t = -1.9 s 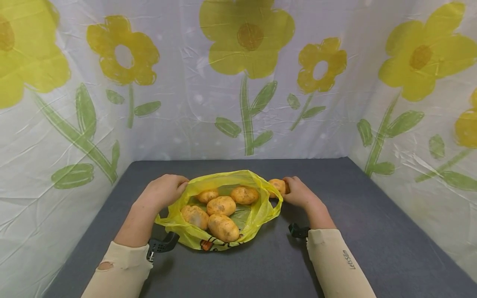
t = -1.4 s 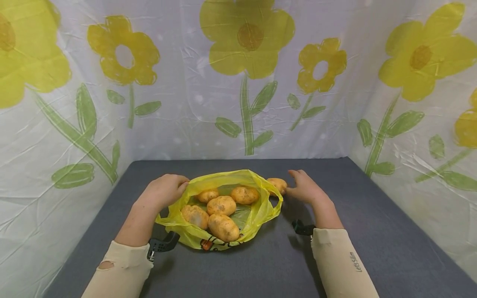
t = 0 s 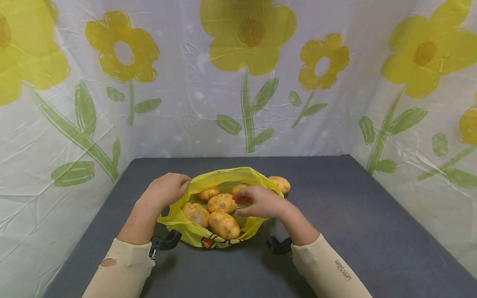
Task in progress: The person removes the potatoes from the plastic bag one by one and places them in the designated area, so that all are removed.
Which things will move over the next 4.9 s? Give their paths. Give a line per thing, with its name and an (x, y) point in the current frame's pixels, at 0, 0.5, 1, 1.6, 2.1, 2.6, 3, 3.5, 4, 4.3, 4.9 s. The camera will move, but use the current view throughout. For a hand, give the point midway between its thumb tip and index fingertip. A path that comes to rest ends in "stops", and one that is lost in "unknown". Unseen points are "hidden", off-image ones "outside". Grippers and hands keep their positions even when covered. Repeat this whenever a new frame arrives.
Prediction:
long potato: (224, 225) (224, 225) (224, 224) (233, 210) (245, 195) (263, 181) (285, 169) (299, 167) (303, 171) (302, 174) (304, 179)
right hand: (229, 206) (227, 225) (228, 227) (237, 205) (250, 193) (266, 179) (288, 170) (301, 168) (305, 171) (304, 175) (307, 179)

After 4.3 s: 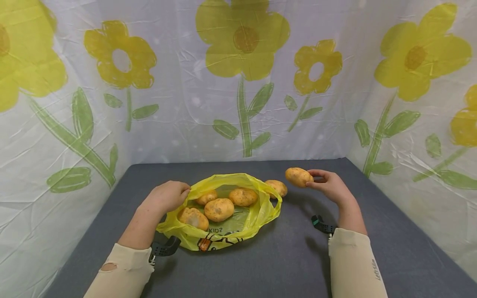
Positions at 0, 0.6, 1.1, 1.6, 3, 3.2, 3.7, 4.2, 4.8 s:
long potato: (299, 177) (301, 182) (299, 186) stops
right hand: (301, 178) (304, 182) (301, 186) (299, 186) (246, 176) (238, 184) (242, 192) (242, 192) (247, 188)

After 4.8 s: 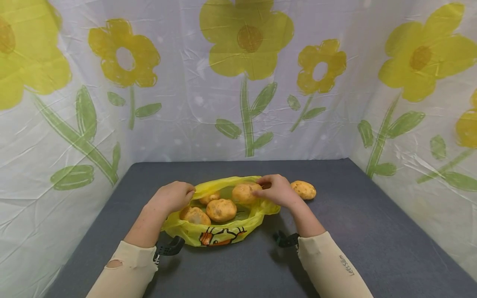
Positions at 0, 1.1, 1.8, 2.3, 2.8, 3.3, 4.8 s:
brownish potato: (247, 194) (287, 183) (290, 198) (281, 207) stops
right hand: (250, 187) (289, 183) (293, 198) (282, 205) (281, 206) (281, 195) (224, 207)

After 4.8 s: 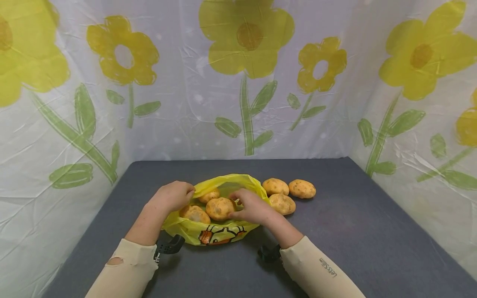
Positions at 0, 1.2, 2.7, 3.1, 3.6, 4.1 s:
spotted potato: (220, 209) (241, 183) (305, 197) (309, 205) (305, 203) (306, 203)
right hand: (224, 206) (245, 182) (310, 199) (313, 205) (309, 203) (309, 198)

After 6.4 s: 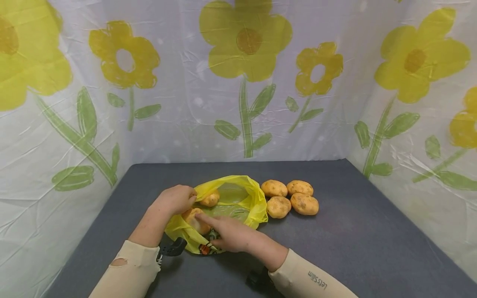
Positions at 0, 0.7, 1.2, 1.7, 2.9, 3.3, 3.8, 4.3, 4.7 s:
potato with grey patch: (197, 220) (199, 220) (209, 217) (227, 213) (284, 226) (290, 228) stops
left hand: (190, 202) (190, 202) (190, 202) (193, 199) (189, 202) (189, 202) (189, 201) (188, 197) (185, 185)
right hand: (199, 229) (197, 224) (206, 215) (226, 207) (285, 221) (294, 224) (294, 223) (271, 201) (220, 200)

